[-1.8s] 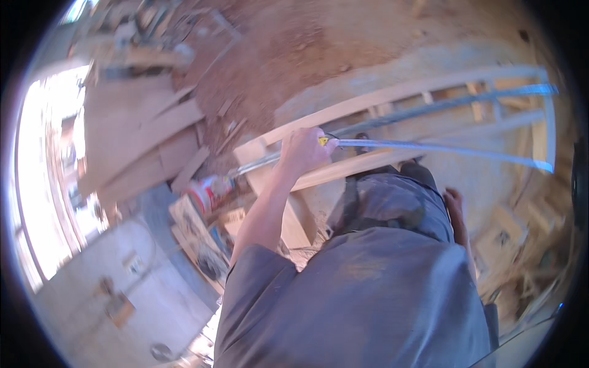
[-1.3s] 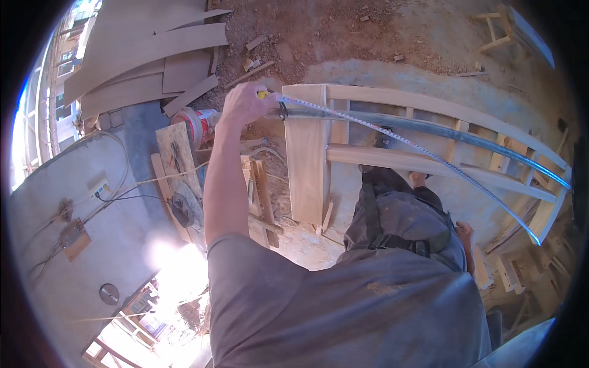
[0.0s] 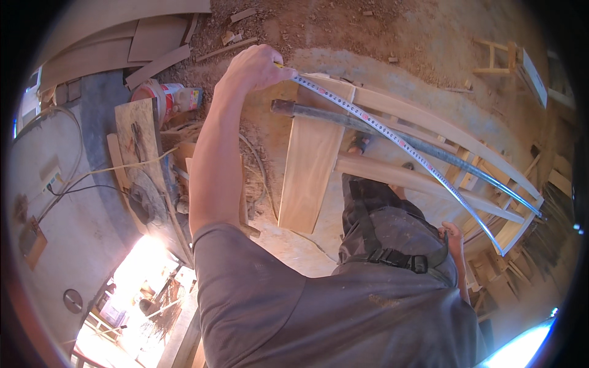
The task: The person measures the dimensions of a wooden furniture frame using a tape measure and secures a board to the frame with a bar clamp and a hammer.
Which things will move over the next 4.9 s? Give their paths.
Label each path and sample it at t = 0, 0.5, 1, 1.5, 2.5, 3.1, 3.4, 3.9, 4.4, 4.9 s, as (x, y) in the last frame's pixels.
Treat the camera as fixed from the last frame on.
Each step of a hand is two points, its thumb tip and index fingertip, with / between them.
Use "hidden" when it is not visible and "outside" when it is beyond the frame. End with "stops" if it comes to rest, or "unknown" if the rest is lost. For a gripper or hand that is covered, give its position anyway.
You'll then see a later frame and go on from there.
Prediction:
yellow tape measure: (279, 66) (281, 72) (404, 193) (439, 214) (454, 203) (486, 211) (518, 214) (540, 202) (538, 196) (537, 196)
left hand: (292, 74)/(276, 70) (289, 77)/(273, 72) (411, 202)/(391, 201) (334, 211)/(340, 207) (267, 214)/(267, 209) (280, 229)/(275, 232) (371, 235)/(365, 229) (461, 237)/(458, 230) (465, 245)/(461, 239) (462, 244)/(458, 237)
right hand: (444, 229)/(442, 222) (475, 208)/(468, 202) (507, 194)/(502, 191) (433, 208)/(431, 211) (452, 205)/(452, 203) (488, 212)/(486, 212) (520, 217)/(517, 216) (541, 204)/(540, 202) (539, 198)/(538, 196) (538, 197)/(537, 196)

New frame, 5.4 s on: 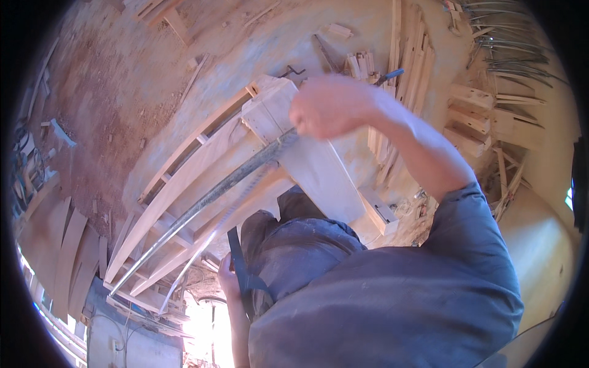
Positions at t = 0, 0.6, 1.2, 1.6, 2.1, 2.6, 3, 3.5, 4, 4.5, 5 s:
yellow tape measure: (296, 132) (319, 194) (237, 262) (203, 320) (196, 318) (177, 315) (174, 325) (171, 340) hidden hidden hidden
steel wrench: (167, 320) (167, 320) (167, 320) (167, 320) (167, 320) (167, 320) (167, 317) (184, 323) (226, 334) (362, 237) (388, 130)
long metal bar clamp: (195, 210) (195, 210) (195, 210) (195, 210) (195, 210) (195, 210) (195, 210) (195, 210) (195, 210) (195, 210) (212, 158)
left hand: (240, 262)/(235, 251) (240, 261)/(239, 257) (217, 279)/(218, 271) (193, 317)/(192, 309) (195, 321)/(192, 317) (176, 314)/(176, 314) (170, 311)/(164, 310) (167, 334)/(163, 334) (203, 339)/(200, 330) (233, 205)/(212, 191) (235, 157)/(232, 150)
right hand: (308, 127)/(315, 127) (332, 196)/(332, 192) (238, 264)/(233, 255) (195, 311)/(187, 308) (178, 305)/(177, 301) (170, 311)/(169, 307) (165, 313)/(164, 309) (176, 322)/(170, 317) (239, 325)/(239, 320) (370, 243)/(367, 231) (389, 148)/(389, 144)

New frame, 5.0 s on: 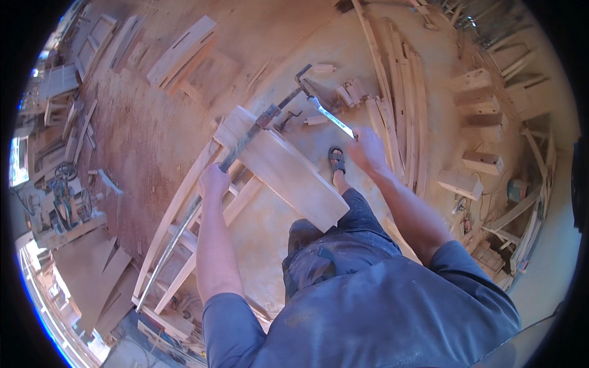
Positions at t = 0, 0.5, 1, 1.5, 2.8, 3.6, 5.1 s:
steel wrench: (335, 120) (325, 114) (332, 100) (291, 53) (352, 87) (299, 82) (335, 75)
long metal bar clamp: (214, 179) (221, 209) (235, 218) (241, 202) (237, 216) (235, 205) (214, 209)
left hand: (224, 172)/(223, 169) (223, 181)/(224, 170) (227, 182)/(227, 174) (229, 180)/(231, 171) (226, 185)/(229, 176) (226, 182)/(228, 174) (234, 172)/(234, 170)
right hand: (351, 139)/(353, 136) (332, 137)/(339, 143) (332, 110)/(332, 108) (305, 26)/(299, 27) (350, 97)/(347, 96) (312, 93)/(306, 88) (347, 79)/(343, 84)

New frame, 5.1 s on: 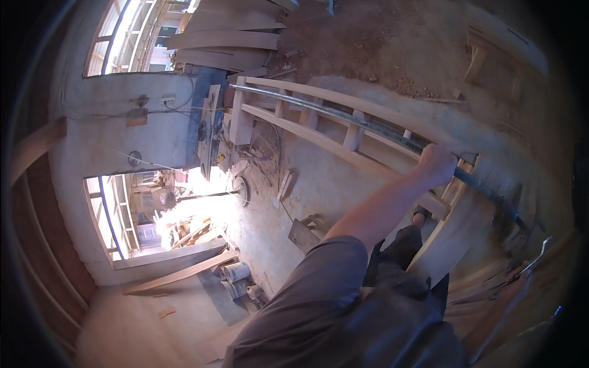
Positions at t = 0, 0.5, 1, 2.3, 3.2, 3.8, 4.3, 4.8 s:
steel wrench: (532, 264) (533, 244) (534, 230) (528, 232) (525, 239) (521, 260) (504, 264) (501, 274)
long metal bar clamp: (382, 129) (383, 130) (381, 130) (396, 146) (418, 160) (429, 165) stops
left hand: (444, 172)/(445, 170) (440, 169)/(441, 166) (420, 157)/(420, 156) (412, 158)/(412, 157) (407, 158)/(408, 156) (427, 168)/(433, 166) stops
right hand: (528, 268)/(524, 262) (530, 236)/(528, 238) (526, 236)/(534, 231) (524, 238)/(527, 232) (521, 236)/(521, 235) (515, 262)/(517, 261) (498, 266)/(495, 269) (499, 270)/(497, 273)

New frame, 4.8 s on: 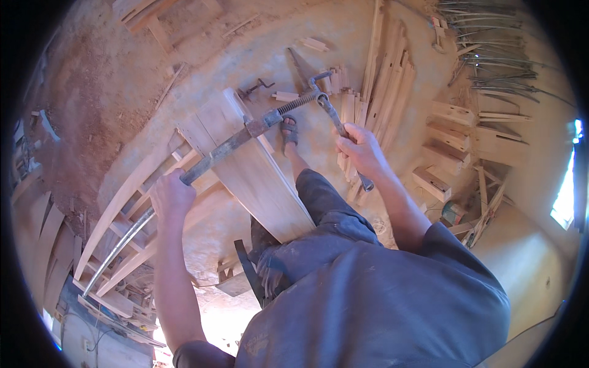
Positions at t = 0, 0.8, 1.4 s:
steel wrench: (344, 136) (318, 41) (305, 87)
long metal bar clamp: (181, 183) (187, 181) (184, 199)
left hand: (182, 186)/(183, 175) (186, 185)/(185, 172) (181, 203)/(182, 186)
right hand: (337, 138)/(340, 141) outside (253, 56)/(256, 57)

